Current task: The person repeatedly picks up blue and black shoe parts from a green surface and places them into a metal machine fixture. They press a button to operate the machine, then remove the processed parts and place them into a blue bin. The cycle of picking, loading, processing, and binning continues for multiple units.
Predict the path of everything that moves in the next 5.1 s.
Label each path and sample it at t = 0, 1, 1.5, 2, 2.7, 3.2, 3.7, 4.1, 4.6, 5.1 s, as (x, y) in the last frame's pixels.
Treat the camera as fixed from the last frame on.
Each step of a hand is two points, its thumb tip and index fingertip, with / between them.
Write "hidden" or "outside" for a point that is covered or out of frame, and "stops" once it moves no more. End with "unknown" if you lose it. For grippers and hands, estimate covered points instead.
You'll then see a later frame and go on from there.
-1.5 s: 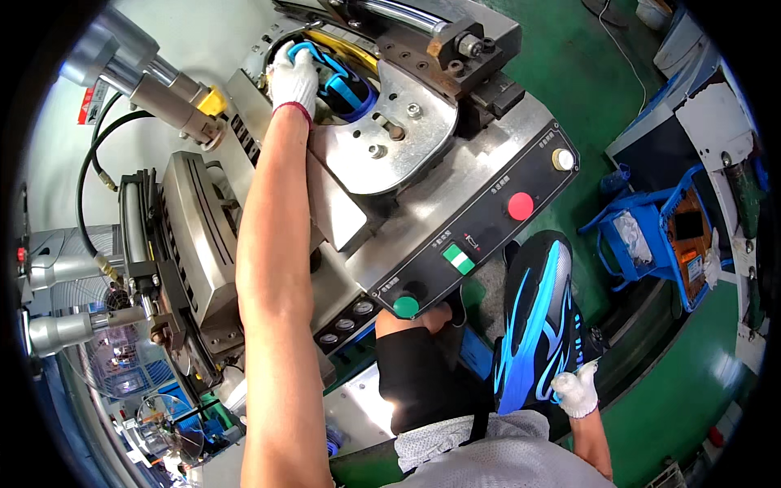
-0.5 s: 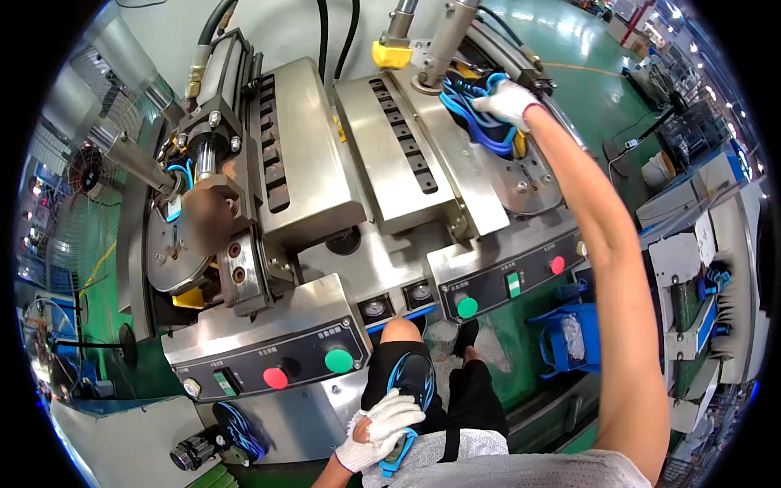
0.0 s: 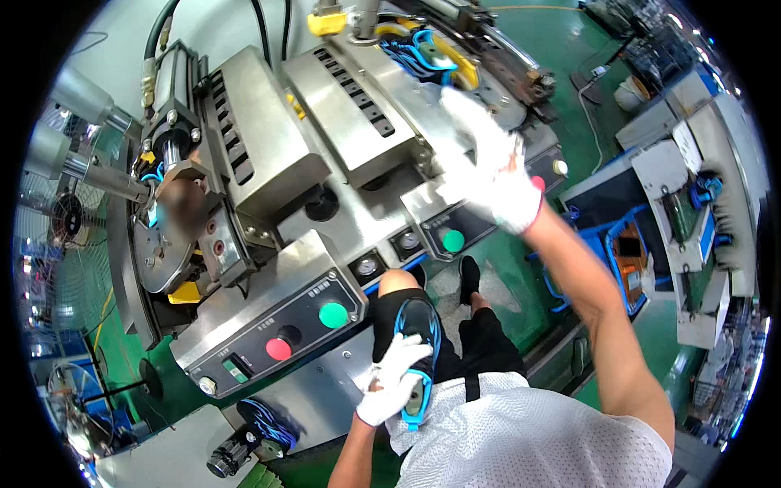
black and blue sneaker: (416, 354) (712, 306) hidden hidden hidden hidden hidden (725, 259) stops
black and blue sneaker: (154, 193) (154, 193) (154, 193) (154, 193) (154, 193) (154, 193) (154, 193) (154, 193) (187, 211) (136, 259)
black and blue sneaker: hidden hidden hidden outside outside outside (306, 485) (327, 437) (411, 343) (438, 331)
left hand: (415, 377)/(431, 351) (638, 384)/(673, 367) (430, 356)/(426, 342) (348, 434)/(345, 434) outside outside (317, 484)/(307, 486) (332, 415)/(311, 399) (195, 186)/(168, 186) (135, 275)/(107, 267)
right hand: (438, 150)/(451, 96) (688, 313)/(690, 312) (712, 270)/(708, 281) (526, 285)/(531, 263) (531, 232)/(528, 207) (517, 267)/(514, 245) (365, 457)/(333, 432) (366, 430)/(354, 393) (454, 391)/(429, 350) (474, 381)/(462, 315)

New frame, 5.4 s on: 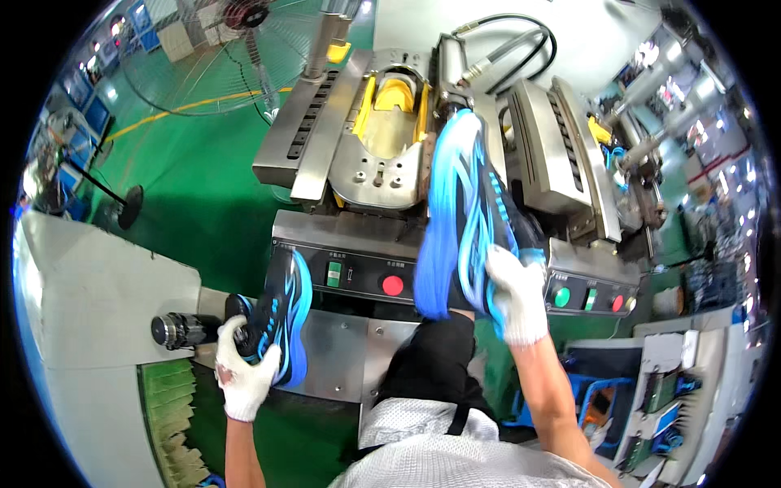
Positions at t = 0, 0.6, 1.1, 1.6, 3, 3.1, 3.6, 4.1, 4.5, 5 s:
black and blue sneaker: (278, 317) (293, 347) (278, 341) (370, 365) (685, 376) stops
black and blue sneaker: (470, 220) (402, 120) (397, 102) stops
black and blue sneaker: outside outside outside outside outside outside outside outside (264, 437) (452, 368)
left hand: (270, 351)/(242, 321) (300, 379)/(280, 357) (291, 364)/(263, 344) (357, 352)/(353, 348) (444, 380)/(446, 364) (394, 373)/(390, 360) outside outside (263, 436)/(256, 432) (465, 385)/(475, 369)
right hand: (483, 261)/(481, 243) (387, 119)/(395, 116) (375, 291)/(398, 228) (407, 407)/(419, 344) (657, 377)/(667, 392) (621, 367)/(637, 371) (522, 342)/(532, 321) (544, 311)/(550, 289) (450, 362)/(448, 336) (446, 387)/(455, 364)

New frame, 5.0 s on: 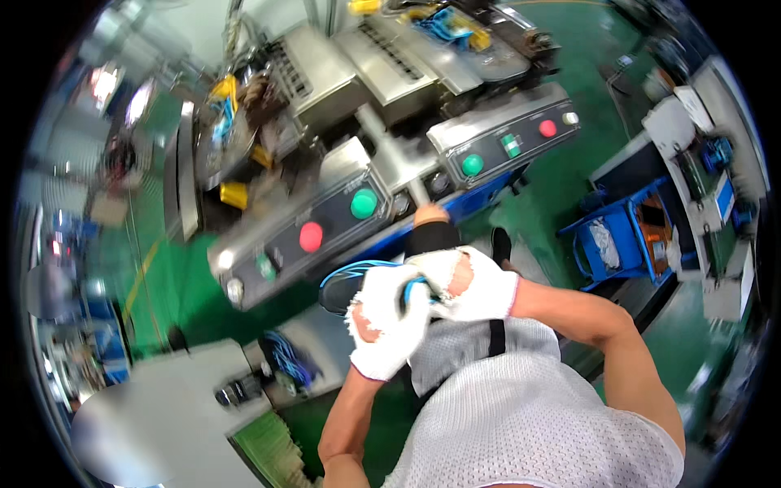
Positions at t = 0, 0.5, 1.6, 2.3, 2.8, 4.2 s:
black and blue sneaker: (444, 24) (444, 24) (452, 266) (441, 274) (443, 277) hidden
black and blue sneaker: (372, 285) (552, 233) (477, 12) (429, 0) stops
left hand: (419, 292)/(415, 272) (444, 20)/(420, 10) (444, 282)/(469, 261) (446, 298)/(459, 281) (438, 271)/(441, 250) (433, 306)/(431, 298)
right hand: (422, 303)/(416, 276) (563, 259)/(562, 245) (489, 22)/(506, 23) (441, 48)/(454, 24) (476, 206)/(494, 156) (695, 238)/(704, 235)

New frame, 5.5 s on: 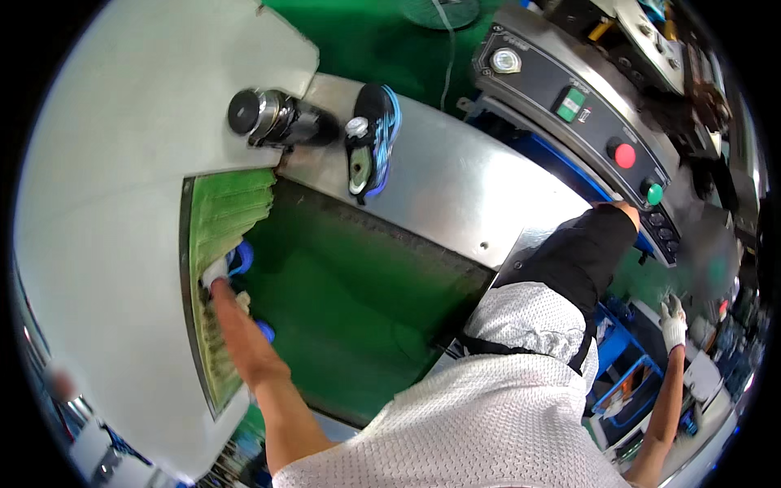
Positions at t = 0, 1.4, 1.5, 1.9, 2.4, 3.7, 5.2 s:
black and blue sneaker: hidden hidden hidden outside hidden (423, 153) (554, 285)
black and blue sneaker: (237, 259) (635, 253) (641, 253) (654, 278) (741, 166) hidden hidden
left hand: (225, 249)/(212, 253) (666, 205)/(692, 136) (677, 127)/(681, 55) (641, 5)/outside unknown
right hand: (663, 305)/(672, 294) (630, 290)/(633, 260) (634, 300)/(638, 276) (645, 338)/(649, 300) (722, 202)/(717, 181) (597, 190)/(628, 146) (627, 384)/(634, 357)

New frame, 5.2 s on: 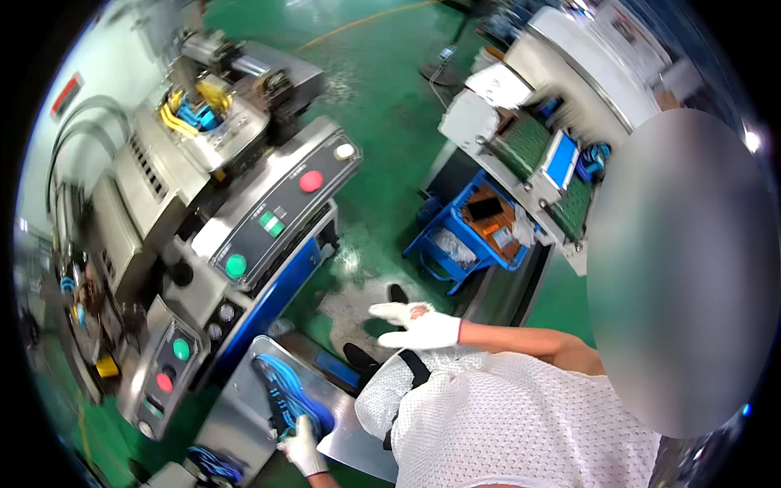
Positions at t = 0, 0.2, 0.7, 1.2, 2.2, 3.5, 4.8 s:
black and blue sneaker: (290, 396) (391, 287) (538, 121) (538, 114) stops
black and blue sneaker: (195, 112) (195, 112) (195, 112) (195, 112) hidden (191, 124) (277, 408)
black and blue sneaker: outside outside outside outside outside (321, 130) (211, 93)
left hand: (300, 419)/(280, 426) (390, 325)/(353, 313) (535, 128)/(525, 118) (483, 187)/(462, 165) outside (196, 124)/(180, 140) outside
right hand: (385, 339)/(375, 307) (416, 314)/(414, 263) (557, 238)/(554, 226) (516, 187)/(509, 172) (347, 336)/(329, 314) (351, 142)/(352, 134) (296, 244)/(257, 216)

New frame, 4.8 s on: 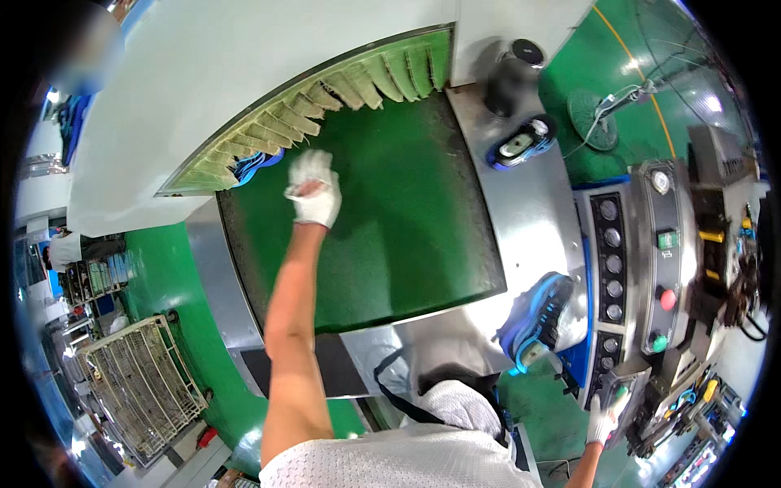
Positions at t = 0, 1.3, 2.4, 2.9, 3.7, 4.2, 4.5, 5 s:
black and blue sneaker: (535, 320) (535, 320) (535, 320) (535, 320) (535, 320) (535, 320) (535, 320) (551, 347)
black and blue sneaker: hidden (758, 289) (758, 289) (735, 251) (524, 310) (509, 309) (523, 301) (540, 324)
black and blue sneaker: (256, 165) (604, 358) (683, 367) (656, 393) (689, 209) (721, 235) stops
left hand: (331, 174)/(321, 157) (696, 385)/(734, 371) (717, 245)/(726, 219) (714, 221)/(715, 187) (491, 316)/(465, 282) (504, 322)/(483, 301) (512, 325)/(500, 293) (493, 317)/(472, 284)
right hand: (594, 400)/(627, 391) (618, 424)/(628, 384) (661, 399)/(661, 389) (631, 421)/(630, 416) (700, 198)/(702, 202) (717, 242)/(720, 233) (612, 309)/(645, 293) (546, 352)/(558, 347)

